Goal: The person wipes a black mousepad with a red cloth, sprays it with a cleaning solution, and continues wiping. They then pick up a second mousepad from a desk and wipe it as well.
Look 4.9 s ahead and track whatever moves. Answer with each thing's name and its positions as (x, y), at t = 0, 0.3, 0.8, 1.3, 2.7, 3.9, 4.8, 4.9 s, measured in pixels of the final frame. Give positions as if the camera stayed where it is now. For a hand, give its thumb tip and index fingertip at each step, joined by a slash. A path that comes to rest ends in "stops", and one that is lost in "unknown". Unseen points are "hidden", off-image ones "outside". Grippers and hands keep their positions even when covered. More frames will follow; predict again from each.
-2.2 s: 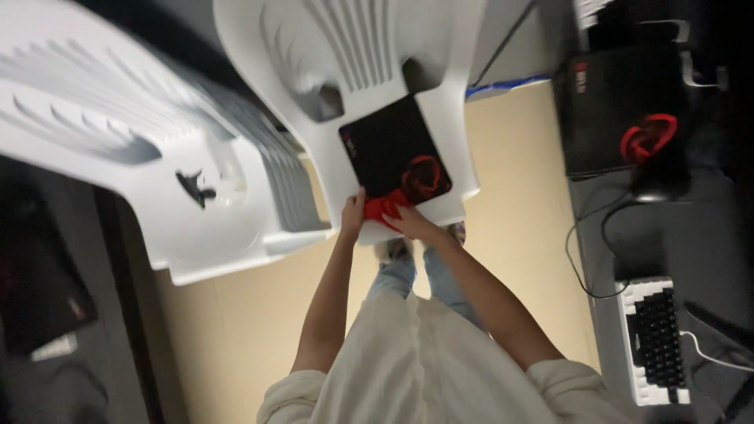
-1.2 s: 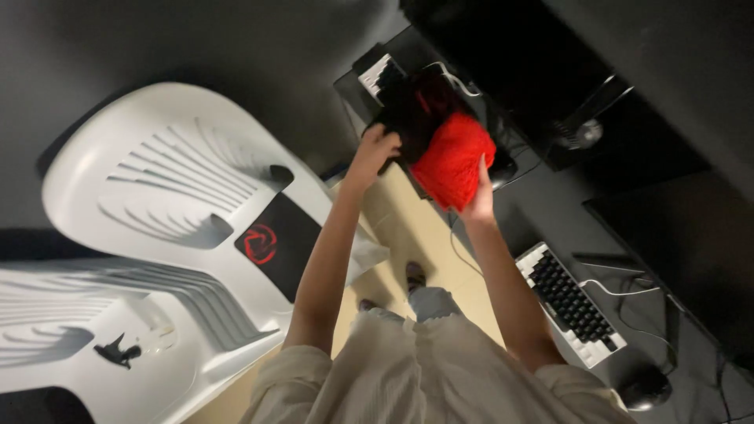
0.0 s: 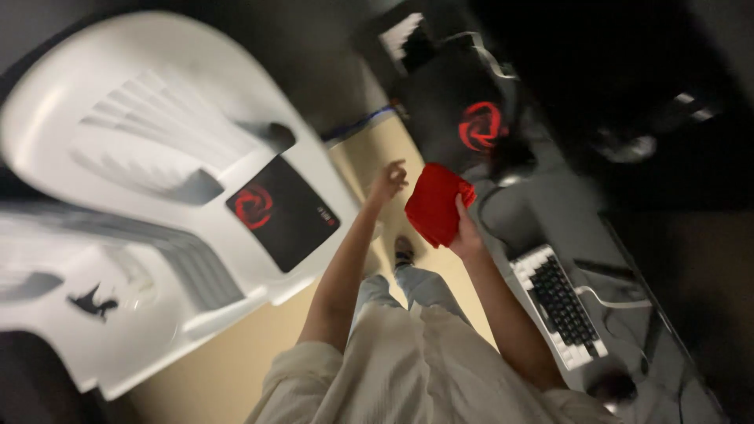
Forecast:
red cloth: (437, 204) (356, 207) (264, 205) (288, 250) (281, 188) (302, 206) stops
black mousepad with red logo: (283, 213) (283, 213) (284, 211) (267, 212) (272, 217) (431, 101) (439, 108) (436, 109)
stack of black mousepads: (435, 139) (435, 139) (435, 139) (435, 139) (435, 139) (435, 139) (443, 133) (440, 124)
left hand: (405, 175)/(405, 159) (306, 227)/(305, 223) (277, 261)/(267, 256) (242, 274)/(258, 264) (258, 236)/(249, 239) (391, 140)/(392, 124) (406, 127)/(407, 133) (401, 123)/(397, 137)
right hand: (462, 195)/(438, 192) (353, 208)/(350, 206) (269, 226)/(238, 217) (291, 280)/(262, 261) (281, 218)/(254, 194) (472, 120)/(483, 96) (469, 104)/(497, 87) (465, 107)/(482, 104)

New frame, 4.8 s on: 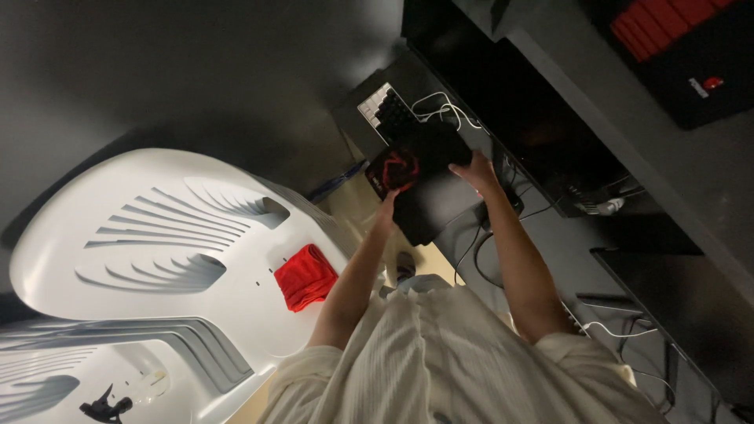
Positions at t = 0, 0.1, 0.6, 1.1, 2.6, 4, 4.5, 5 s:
stack of black mousepads: (429, 194) (425, 188) (359, 235) (229, 295) (212, 308) (269, 297) (268, 310) (263, 303)
left hand: (394, 190)/(396, 193) (388, 189)/(387, 199) (319, 249)/(320, 238) (231, 342)/(221, 328) (162, 331)/(173, 315) (250, 322)/(240, 312) (236, 337)/(221, 320) (236, 328)/(228, 318)
right hand: (450, 165)/(474, 144) (446, 170)/(462, 163) (370, 209)/(372, 191) (262, 281)/(253, 253) (263, 280)/(253, 262) (289, 280)/(291, 254) (302, 307)/(306, 283) (293, 296)/(297, 275)

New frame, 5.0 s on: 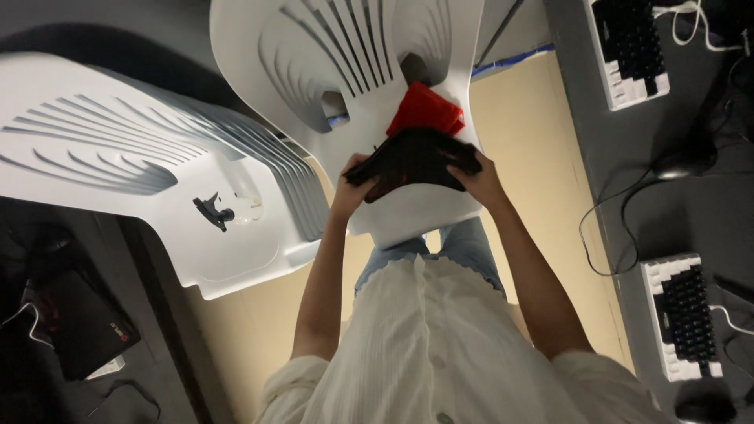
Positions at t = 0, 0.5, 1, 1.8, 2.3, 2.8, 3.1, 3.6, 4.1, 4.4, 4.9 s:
stack of black mousepads: (413, 163) (412, 182) (419, 186) (414, 185) (415, 184) (409, 185) stops
left hand: (379, 178)/(374, 164) (372, 189)/(363, 175) (367, 184)/(358, 170) (369, 200)/(355, 178) (363, 183)/(352, 179) (357, 184)/(354, 179) (360, 183)/(354, 183) (358, 185)/(358, 191) (364, 193)/(355, 185) (361, 184)/(356, 177) (360, 182)/(352, 177)
right hand: (448, 166)/(456, 146) (450, 187)/(455, 176) (456, 168)/(464, 149) (407, 165)/(395, 149) (370, 172)/(359, 161) (374, 164)/(370, 158) (368, 162)/(368, 158) (392, 166)/(403, 159) (399, 158)/(403, 154) (401, 148)/(401, 142) (399, 150)/(397, 144)

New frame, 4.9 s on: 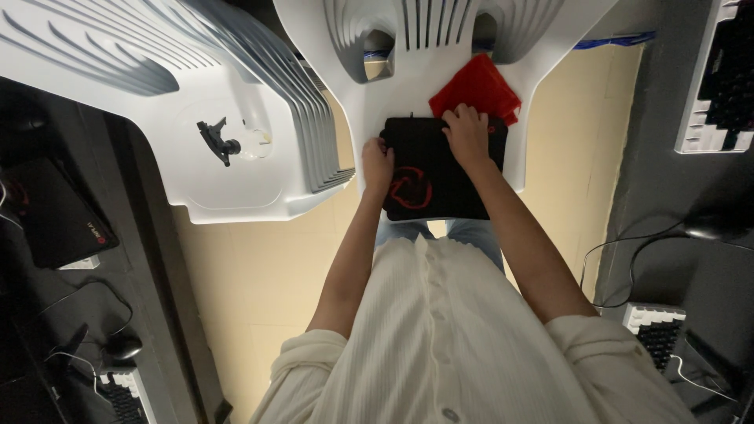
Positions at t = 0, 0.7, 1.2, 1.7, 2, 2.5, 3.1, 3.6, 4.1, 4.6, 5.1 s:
stack of black mousepads: (442, 168) (441, 171) (446, 169) (445, 172) (443, 173) (443, 168) (446, 172) (445, 171) (448, 172) (447, 170) (457, 186)
left hand: (390, 149)/(383, 142) (397, 160)/(392, 154) (401, 158)/(394, 146) (401, 154)/(394, 151) (397, 159)/(388, 156) (398, 168)/(387, 160) (403, 168)/(388, 158) (407, 169)/(396, 157) (407, 157)/(391, 152) (410, 166)/(386, 153) (417, 157)/(405, 150)
right hand: (446, 129)/(445, 121) (425, 140)/(424, 129) (433, 128)/(430, 119) (429, 136)/(425, 123) (417, 135)/(417, 127) (418, 133)/(416, 132) (426, 142)/(424, 129) (425, 146)/(425, 119) (426, 133)/(435, 135) (423, 143)/(435, 124) (449, 161)/(450, 139)

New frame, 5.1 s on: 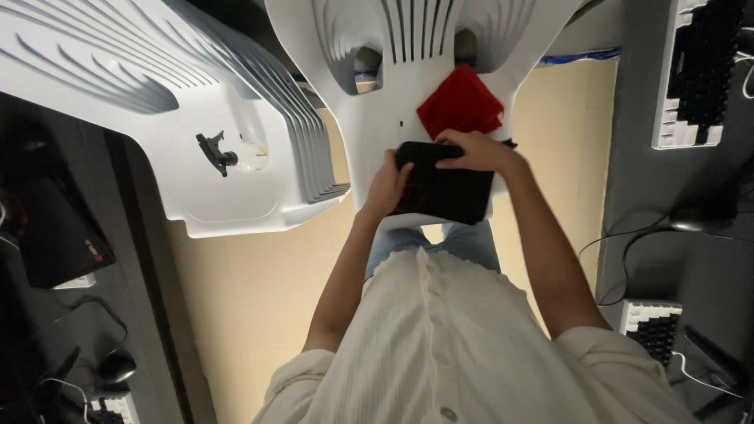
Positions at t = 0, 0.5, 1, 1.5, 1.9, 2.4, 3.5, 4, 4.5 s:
red cloth: (461, 105) (461, 105) (461, 105) (461, 105) (461, 105) (468, 108) (424, 157) (414, 154) (414, 154)
stack of black mousepads: (444, 183) (432, 160) (422, 138) (426, 157) (414, 165) (402, 138) (425, 140) stops
left hand: (406, 161)/(395, 155) (393, 149)/(388, 127) (395, 140)/(394, 141) (405, 168)/(400, 156) (396, 167)/(392, 166) (376, 149)/(363, 136) (370, 177)/(369, 171) (304, 245)/(307, 235) (173, 297)/(177, 287)
right hand: (437, 163)/(437, 142) (448, 158)/(436, 132) (460, 149)/(462, 144) (448, 177)/(452, 180) (449, 170)/(459, 176) (465, 116)/(487, 93) (435, 163)/(454, 139) (321, 240)/(309, 212) (207, 169)/(214, 140)

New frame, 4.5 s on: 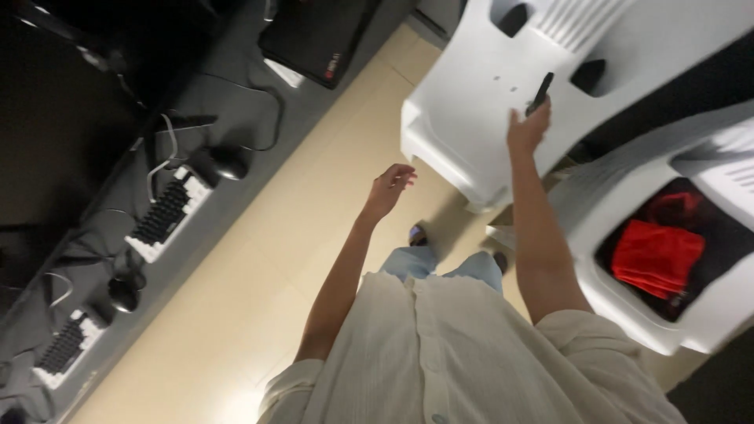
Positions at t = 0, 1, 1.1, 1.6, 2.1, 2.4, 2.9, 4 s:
spray bottle with black trigger: (536, 106) (245, 131) (235, 128) (240, 125) stops
stack of black mousepads: (320, 33) (320, 33) (320, 33) (320, 33) (320, 33) (329, 26) (334, 33) (527, 114)
left hand: (406, 175)/(411, 171) (250, 130)/(216, 126) (239, 126)/(210, 126) (230, 128)/(214, 142) (308, 81)/(312, 79) (321, 74)/(319, 83) (306, 66)/(304, 57) (510, 81)/(513, 63)
right hand: (512, 110)/(551, 97) (233, 127)/(221, 108) (238, 125)/(226, 105) (274, 83)/(267, 69) outside outside (369, 42)/(371, 18) (516, 167)/(523, 168)

